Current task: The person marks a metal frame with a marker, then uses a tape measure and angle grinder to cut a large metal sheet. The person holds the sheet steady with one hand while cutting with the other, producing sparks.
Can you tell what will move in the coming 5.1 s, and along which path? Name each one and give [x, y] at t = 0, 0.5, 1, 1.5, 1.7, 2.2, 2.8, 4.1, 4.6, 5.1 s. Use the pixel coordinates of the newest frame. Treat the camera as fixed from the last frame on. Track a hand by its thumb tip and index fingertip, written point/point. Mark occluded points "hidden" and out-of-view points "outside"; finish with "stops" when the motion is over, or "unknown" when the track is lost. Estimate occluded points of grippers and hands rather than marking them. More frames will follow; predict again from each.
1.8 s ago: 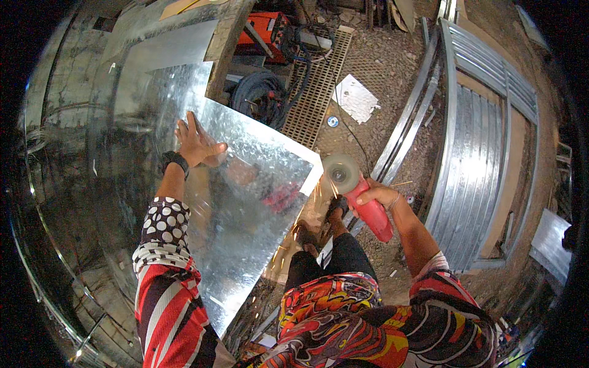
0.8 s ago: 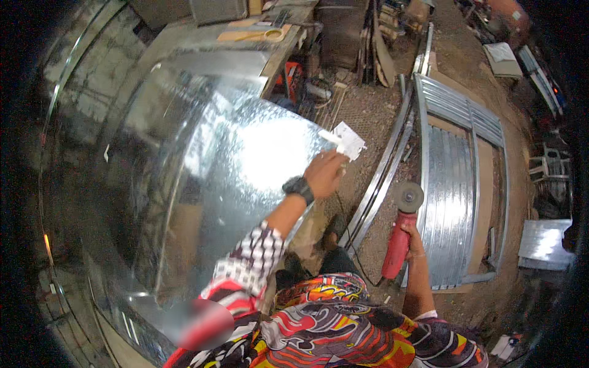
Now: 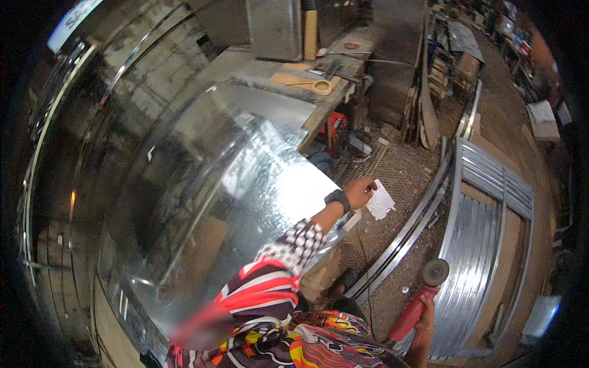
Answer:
red angle grinder: [419, 300] [412, 297] [394, 308] [368, 320] [357, 323] [315, 338] [299, 344] stops
large shiny metal sheet with tape marks: [230, 207] [219, 242] [233, 258] [234, 264] [239, 265] [244, 261] [245, 261] [247, 263] [246, 266] [246, 268]
left hand: [369, 197]/[370, 193] [210, 339]/[199, 341] [202, 350]/[206, 353] [219, 356]/[219, 357] [215, 352]/[208, 351] [203, 303]/[180, 294] [204, 300]/[178, 290] [205, 302]/[182, 292] [209, 307]/[179, 295] [209, 308]/[180, 298]
right hand: [424, 297]/[421, 294] [416, 291]/[414, 284] [397, 306]/[397, 299] [364, 322]/[368, 314] [353, 326]/[357, 318] [310, 347]/[316, 334] [295, 354]/[299, 338] [295, 354]/[299, 342] stops

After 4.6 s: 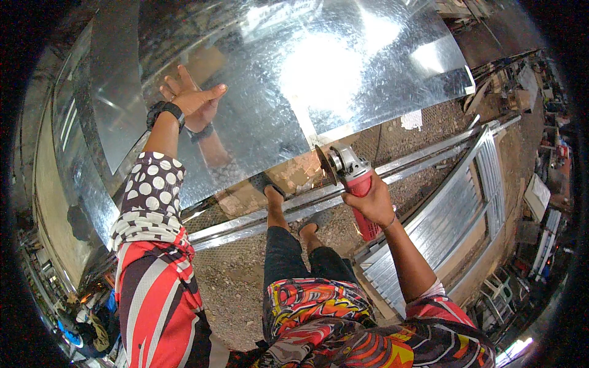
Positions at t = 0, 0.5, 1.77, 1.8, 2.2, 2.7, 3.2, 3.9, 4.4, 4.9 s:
red angle grinder: [356, 183] [357, 187] [370, 195] [370, 195] [369, 194] [369, 192] [368, 191] [370, 188] stops
left hand: [222, 93]/[180, 69] [222, 92]/[181, 71] [239, 102]/[192, 76] stops
right hand: [346, 196]/[354, 180] [344, 199]/[355, 180] [362, 208]/[369, 193] [362, 208]/[369, 193] [360, 207]/[368, 192] [358, 205]/[367, 190] [356, 202]/[365, 187] [355, 201]/[364, 183] [357, 200]/[366, 182] [357, 197]/[366, 179]

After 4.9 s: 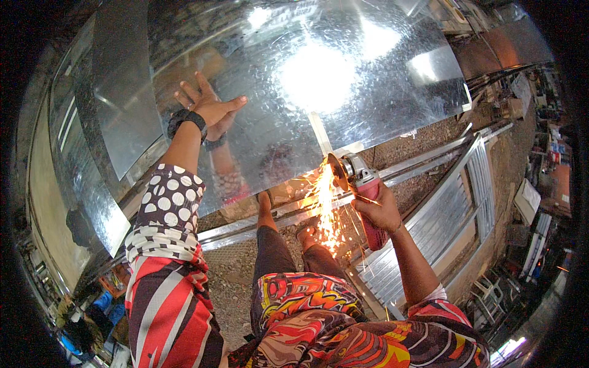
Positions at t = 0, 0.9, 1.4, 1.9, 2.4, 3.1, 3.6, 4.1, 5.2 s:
red angle grinder: [365, 190] [366, 189] [366, 188] [367, 187] [376, 201] [388, 161] [389, 144] [391, 138] [393, 132]
large shiny metal sheet with tape marks: [291, 80] [292, 79] [293, 79] [294, 79] [297, 80] [296, 59] hidden hidden hidden
left hand: [245, 104]/[196, 74] [248, 103]/[197, 73] [246, 103]/[199, 73] [248, 103]/[199, 73] [249, 101]/[202, 72] [225, 146]/[193, 133] unknown
right hand: [352, 202]/[360, 184] [352, 201]/[362, 185] [353, 201]/[361, 183] [354, 199]/[364, 182] [368, 212]/[376, 198] [390, 176]/[388, 159] [391, 161]/[384, 142] [394, 152]/[387, 132] [396, 145]/[388, 127]

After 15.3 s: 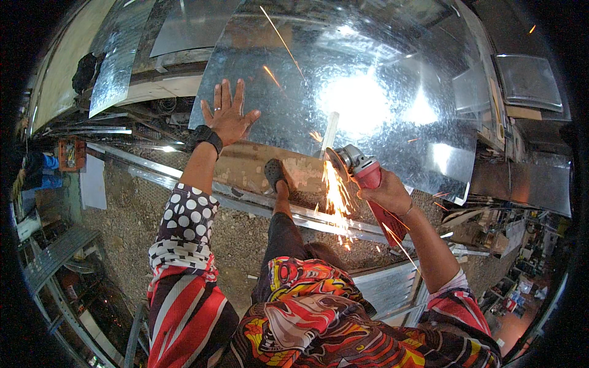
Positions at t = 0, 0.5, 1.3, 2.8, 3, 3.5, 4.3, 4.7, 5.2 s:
red angle grinder: [367, 181] [367, 181] [367, 182] [363, 221] [351, 231] [309, 220] [320, 198] [298, 194] [290, 183]
large shiny metal sheet with tape marks: hidden hidden hidden hidden [350, 87] [348, 99] [346, 99] [345, 99] [342, 102]
right hand: [358, 195]/[364, 177] [358, 193]/[360, 177] [358, 195]/[363, 178] [353, 230]/[365, 213] [340, 238]/[349, 224] [303, 226]/[307, 214] [310, 204]/[330, 196] [295, 198]/[297, 189] [289, 187]/[281, 177]

